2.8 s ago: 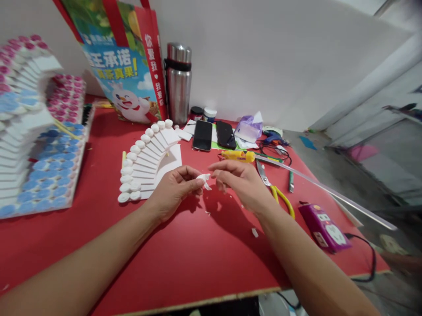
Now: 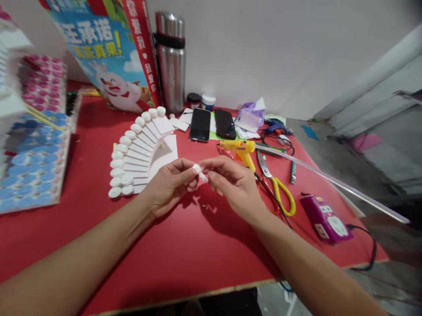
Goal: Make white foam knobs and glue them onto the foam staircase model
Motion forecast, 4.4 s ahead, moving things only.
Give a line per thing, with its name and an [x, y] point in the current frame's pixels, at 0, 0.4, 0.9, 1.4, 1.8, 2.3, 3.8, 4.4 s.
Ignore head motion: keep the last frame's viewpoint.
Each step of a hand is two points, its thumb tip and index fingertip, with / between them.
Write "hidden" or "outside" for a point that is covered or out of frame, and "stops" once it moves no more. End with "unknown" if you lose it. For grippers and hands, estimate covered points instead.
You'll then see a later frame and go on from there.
yellow hot glue gun: [243, 149] [243, 149] [243, 149] [243, 149] [243, 149] [243, 149] [256, 155] [241, 168]
left hand: [201, 170]/[195, 170] [203, 171]/[193, 175] [203, 172]/[200, 171] [204, 174]/[205, 170] [204, 172]/[203, 171] [206, 174]/[204, 171] [199, 165]/[193, 166] [198, 165]/[191, 164]
right hand: [209, 173]/[201, 167] [209, 183]/[194, 170] [218, 164]/[221, 170] [211, 172]/[208, 172] [212, 172]/[204, 174] [211, 173]/[210, 178] [244, 163]/[241, 167] [232, 179]/[233, 186]

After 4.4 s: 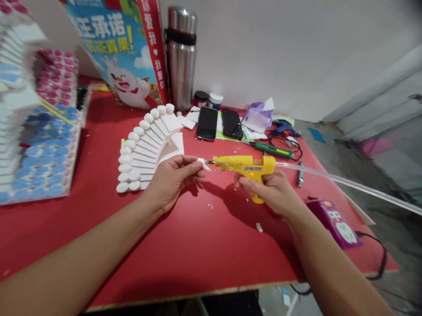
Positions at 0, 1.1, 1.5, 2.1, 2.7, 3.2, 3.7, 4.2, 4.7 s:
small white foam knob: [202, 163] [205, 163] [203, 163] [204, 163] [209, 169] [210, 171] [212, 175] stops
yellow hot glue gun: [251, 169] [254, 168] [255, 168] [261, 157] [256, 158] stops
left hand: [207, 163]/[199, 163] [206, 165]/[201, 164] [205, 165]/[202, 163] [207, 164]/[203, 162] [210, 171]/[210, 165] [212, 174]/[210, 169] [214, 178]/[213, 172] [216, 180]/[212, 174] [214, 177]/[211, 171]
right hand: [240, 179]/[240, 186] [240, 178]/[247, 191] [241, 178]/[249, 191] [247, 164]/[255, 177] [243, 164]/[257, 175] [250, 177]/[254, 176] [262, 190]/[264, 176] [229, 174]/[220, 173] [223, 173]/[220, 173]

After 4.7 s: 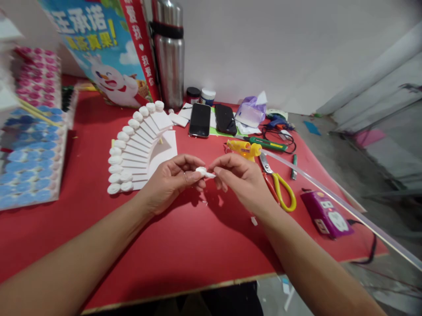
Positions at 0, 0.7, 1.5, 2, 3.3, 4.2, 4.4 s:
small white foam knob: [202, 172] [202, 175] [203, 178] [202, 177] [203, 180] stops
left hand: [205, 174]/[202, 167] [205, 177]/[201, 173] [205, 179]/[200, 173] [205, 179]/[200, 173] [207, 182]/[201, 173] stops
right hand: [214, 169]/[211, 169] [213, 175]/[209, 174] [216, 178]/[208, 180] [218, 176]/[211, 175] [218, 180]/[209, 182] [222, 177]/[207, 182] [222, 176]/[206, 178]

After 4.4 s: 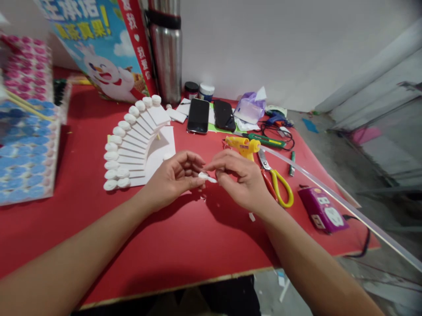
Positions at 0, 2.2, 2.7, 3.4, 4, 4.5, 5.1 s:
small white foam knob: [203, 176] [201, 169] [203, 167] [201, 163] [203, 164] [206, 164] [196, 171]
scissors with red and yellow handles: [270, 173] [284, 174] [316, 242] [233, 190] [227, 188] [232, 189] [237, 180]
left hand: [207, 180]/[202, 167] [202, 171]/[199, 166] [200, 170]/[200, 165] [201, 168]/[197, 163] [201, 169]/[200, 167] [203, 171]/[201, 167] [204, 178]/[207, 170]
right hand: [221, 171]/[204, 174] [293, 179]/[288, 172] [315, 252]/[307, 234] [215, 219]/[229, 182] [209, 214]/[224, 183] [218, 193]/[228, 188] [228, 186]/[230, 181]

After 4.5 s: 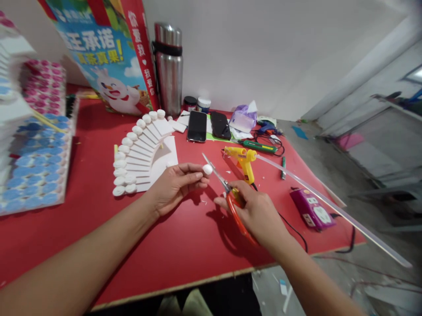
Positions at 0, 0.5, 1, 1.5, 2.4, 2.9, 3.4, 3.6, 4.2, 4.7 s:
small white foam knob: [207, 169] [198, 176] [190, 181] [192, 168] [185, 164] [208, 180] [191, 162] stops
yellow hot glue gun: [243, 157] [243, 157] [243, 157] [243, 157] [243, 157] [243, 157] [243, 157] [243, 157] [252, 158] [242, 174]
scissors with red and yellow handles: [231, 191] [234, 183] [234, 189] [235, 195] [212, 182] stops
left hand: [204, 175]/[203, 172] [205, 183]/[208, 175] [191, 184]/[194, 177] [194, 169]/[197, 162] [189, 166]/[191, 162] [204, 181]/[212, 177] [192, 162]/[194, 156] [194, 162]/[195, 156] [192, 165]/[192, 159] [191, 162]/[190, 159]
right hand: [218, 196]/[227, 191] [227, 189]/[229, 185] [232, 192]/[233, 193] [236, 200]/[239, 200] unknown

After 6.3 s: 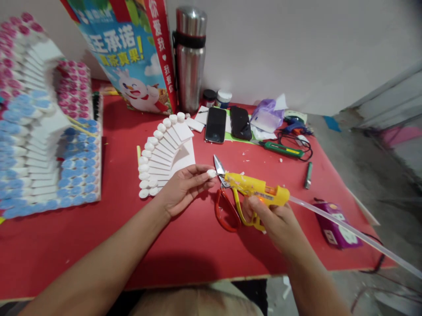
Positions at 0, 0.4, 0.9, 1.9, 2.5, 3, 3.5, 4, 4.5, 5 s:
small white foam knob: [211, 173] [211, 172] [187, 159] hidden hidden [158, 171] stops
yellow hot glue gun: [260, 192] [260, 194] [277, 164] [274, 166] [274, 167] [286, 181] [282, 183] stops
white foam staircase model: [166, 154] [166, 154] [166, 154] [166, 154] [166, 154] [166, 154] [174, 156] [178, 155] [176, 153] [177, 152]
left hand: [211, 177]/[210, 169] [211, 176]/[209, 169] [189, 167]/[186, 155] [153, 176]/[158, 171] [150, 176]/[160, 173] unknown
right hand: [247, 194]/[252, 219] [247, 194]/[253, 219] [269, 164]/[258, 171] [267, 165]/[256, 174] [269, 165]/[260, 173] [275, 182]/[273, 185] [270, 187]/[278, 200] [283, 225]/[289, 219] [179, 178]/[169, 172] [169, 177]/[168, 179]

